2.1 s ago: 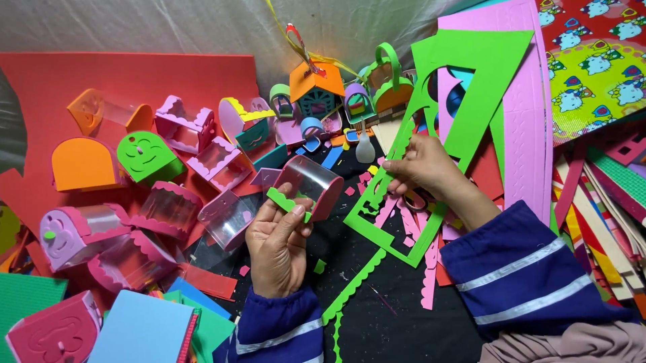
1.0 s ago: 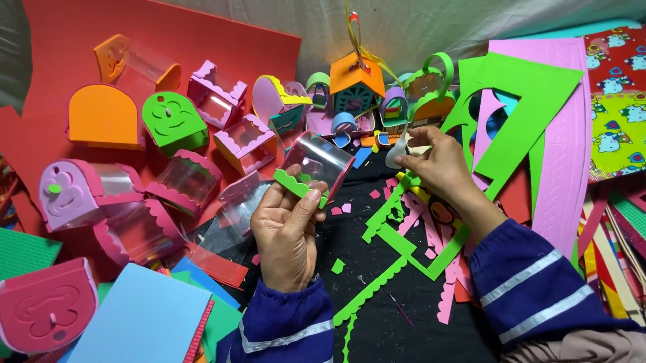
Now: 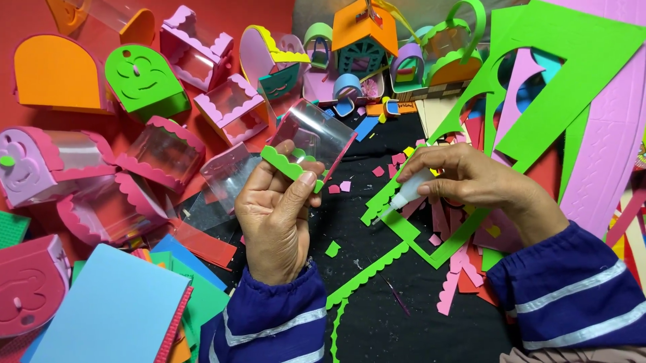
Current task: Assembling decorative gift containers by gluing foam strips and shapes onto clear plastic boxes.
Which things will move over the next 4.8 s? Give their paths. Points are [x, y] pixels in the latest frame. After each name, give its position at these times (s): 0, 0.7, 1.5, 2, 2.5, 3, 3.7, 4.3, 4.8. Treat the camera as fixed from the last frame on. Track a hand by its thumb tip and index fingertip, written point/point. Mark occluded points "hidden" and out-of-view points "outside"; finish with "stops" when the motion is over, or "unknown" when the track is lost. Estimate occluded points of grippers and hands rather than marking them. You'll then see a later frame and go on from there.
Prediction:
small white glue bottle: [413, 189] [404, 189] [401, 187] [406, 187] [403, 188] [405, 188] [403, 188] [404, 187] [458, 123]
right hand: [416, 183]/[399, 177] [406, 184]/[390, 181] [403, 182]/[387, 180] [409, 181]/[396, 177] [402, 185]/[390, 183] [408, 184]/[394, 180] [403, 186]/[391, 181] [404, 186]/[392, 181] [449, 141]/[442, 106]

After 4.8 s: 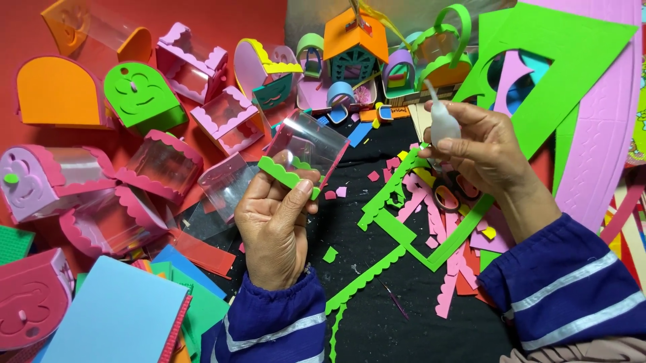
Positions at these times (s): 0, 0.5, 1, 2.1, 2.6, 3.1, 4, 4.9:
clear plastic box with pink foam sides and green trim: [305, 152] [308, 154] [309, 155] [313, 155] [314, 150] [311, 151] [322, 156] [326, 159]
small white glue bottle: [443, 127] [410, 125] stops
green scalloped foam strip: [387, 192] [387, 192] [387, 192] [403, 187] [407, 185] [382, 178] [389, 176] [387, 169]
left hand: [310, 183]/[288, 154] [315, 185]/[293, 156] [316, 185]/[294, 155] [316, 185]/[300, 155] [320, 188]/[313, 169] [322, 192]/[303, 157] [328, 193]/[316, 161] [331, 196]/[319, 166]
right hand: [439, 144]/[431, 110] [401, 133]/[406, 120] [422, 165]/[415, 167] [437, 170]/[427, 162] [451, 184]/[454, 175] [440, 159]/[432, 154] [429, 149]/[422, 148] [422, 148]/[414, 150]

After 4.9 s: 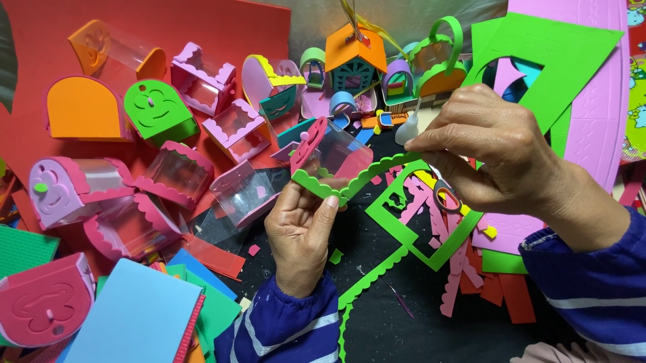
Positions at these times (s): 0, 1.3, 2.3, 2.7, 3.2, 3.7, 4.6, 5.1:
clear plastic box with pink foam sides and green trim: [330, 161] [342, 171] [341, 170] [340, 170] [348, 173] [341, 172] [327, 162] [327, 163]
green scalloped foam strip: [384, 164] [389, 167] [386, 167] [389, 162] [383, 158] [373, 145] [349, 120] [353, 125]
left hand: [336, 196]/[323, 168] [336, 197]/[330, 165] [342, 198]/[326, 164] [348, 201]/[329, 169] [344, 204]/[333, 169] [335, 200]/[323, 169] [328, 198]/[308, 173] [331, 200]/[311, 172]
right hand: [418, 147]/[410, 149] [416, 140]/[401, 143] [416, 140]/[398, 141] [411, 137]/[393, 137] [397, 135]/[388, 134] [398, 138]/[390, 90] [343, 184]/[359, 134] [353, 186]/[355, 135]

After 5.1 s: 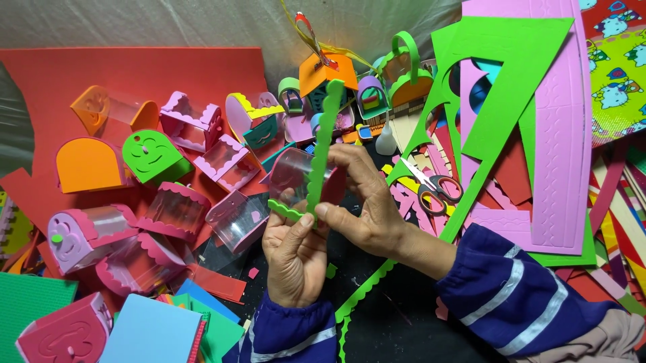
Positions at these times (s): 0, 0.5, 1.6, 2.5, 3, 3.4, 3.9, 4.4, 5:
clear plastic box with pink foam sides and green trim: [304, 185] [297, 190] [326, 204] [319, 211] [318, 219] [320, 222] stops
small white glue bottle: [387, 141] [387, 141] [387, 141] [408, 213] [392, 223] [378, 226] [371, 226] [372, 226] [378, 230]
green scalloped foam strip: [322, 146] [283, 261] [362, 259] [373, 247] [367, 246] [368, 249] stops
left hand: [310, 219]/[291, 194] [303, 229]/[293, 193] [337, 237]/[302, 175] [338, 229]/[295, 198] [336, 237]/[289, 215] [337, 244]/[291, 218] stops
right hand: [320, 205]/[318, 157] [354, 227]/[309, 158] [427, 129]/[426, 110] [421, 221]/[385, 205] [417, 226]/[401, 230] [403, 227]/[392, 232] [400, 233]/[392, 231] [400, 235]/[394, 233] [406, 238]/[401, 235]

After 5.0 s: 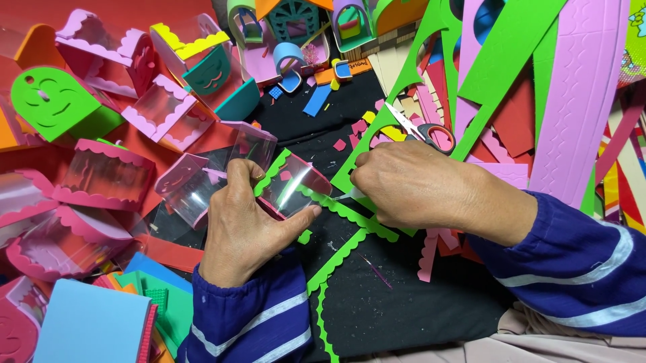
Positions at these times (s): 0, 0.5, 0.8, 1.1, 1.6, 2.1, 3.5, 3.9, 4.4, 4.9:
small white glue bottle: [358, 192] [352, 191] [351, 192] [350, 195] [367, 203] [364, 204] [403, 217] [393, 219] [405, 225] [413, 229]
right hand: [390, 198]/[385, 194] [379, 202]/[376, 193] [379, 200]/[376, 195] [381, 198]/[379, 196] [398, 210]/[394, 201] [391, 213]/[391, 203] [437, 231]/[432, 220] [422, 238]/[422, 221] [432, 245]/[431, 226] [437, 238]/[439, 232]

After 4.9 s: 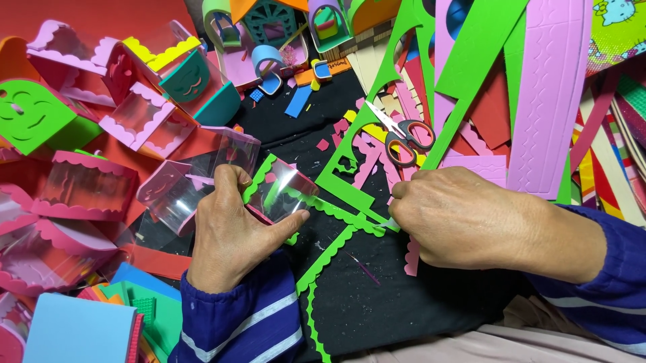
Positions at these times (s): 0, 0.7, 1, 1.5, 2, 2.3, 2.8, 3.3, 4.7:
clear plastic box with pink foam sides and green trim: [281, 190] [281, 190] [281, 190] [281, 190] [279, 190] [275, 189] [258, 186] [280, 202] [293, 209]
small white glue bottle: [394, 224] [393, 226] [396, 224] [412, 209] [345, 112] [329, 97] [309, 98] stops
green scalloped foam strip: [338, 214] [339, 213] [339, 213] [339, 213] [334, 215] [332, 217] [357, 224] [312, 237] [383, 258]
left hand: [304, 215]/[244, 190] [304, 215]/[243, 190] [303, 215]/[243, 190] [302, 216]/[243, 190] [306, 219]/[243, 185] [306, 218]/[242, 181] [251, 212]/[218, 168] [255, 241]/[268, 154] [344, 248]/[278, 190]
right hand: [420, 232]/[422, 225] [418, 234]/[423, 228] [431, 233]/[427, 230] [466, 212]/[446, 216] [340, 129]/[336, 108] [319, 115]/[323, 70] [380, 230]/[389, 207] [337, 226]/[292, 136] [352, 182]/[303, 162]

